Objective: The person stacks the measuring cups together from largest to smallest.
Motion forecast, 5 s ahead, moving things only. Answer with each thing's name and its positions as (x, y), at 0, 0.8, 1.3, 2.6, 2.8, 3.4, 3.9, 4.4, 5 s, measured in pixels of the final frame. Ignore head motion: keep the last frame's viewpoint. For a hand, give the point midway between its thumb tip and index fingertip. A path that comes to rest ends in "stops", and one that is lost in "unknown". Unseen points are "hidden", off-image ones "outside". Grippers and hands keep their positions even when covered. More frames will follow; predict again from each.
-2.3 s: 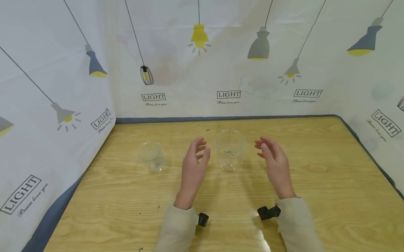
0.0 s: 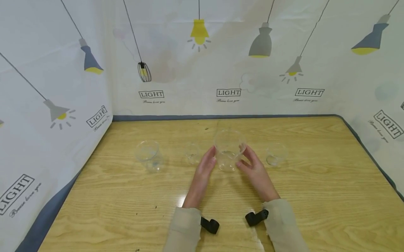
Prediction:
left hand: (214, 151) (216, 153) (205, 157) (154, 162) (151, 161) (152, 155) (149, 153) (145, 153) (143, 153)

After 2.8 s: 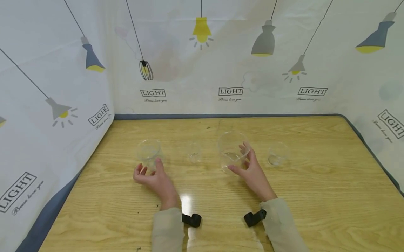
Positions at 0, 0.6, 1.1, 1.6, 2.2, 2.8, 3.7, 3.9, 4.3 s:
left hand: (152, 160) (153, 154) (150, 152) (147, 152) (144, 152) (145, 150) (154, 147) stops

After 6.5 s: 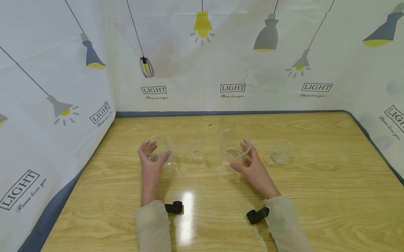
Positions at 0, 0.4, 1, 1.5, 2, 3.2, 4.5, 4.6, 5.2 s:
medium-large clear measuring cup: (161, 150) (163, 147) (170, 144) (178, 142) (183, 137) (196, 134) (217, 129) (218, 129) (226, 129)
left hand: (162, 145) (165, 142) (171, 139) (178, 137) (183, 133) (198, 129) (218, 123) (219, 123) (225, 124)

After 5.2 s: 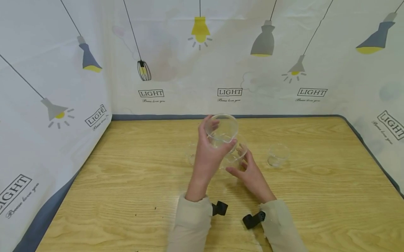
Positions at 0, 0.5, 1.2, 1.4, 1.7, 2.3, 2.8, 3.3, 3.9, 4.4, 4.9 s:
medium-large clear measuring cup: (223, 132) (228, 135) (230, 140) (231, 141) (231, 142) (231, 144) (230, 144) (231, 145) stops
left hand: (223, 127) (228, 131) (232, 134) (233, 136) (232, 137) (232, 139) (232, 139) (232, 141) stops

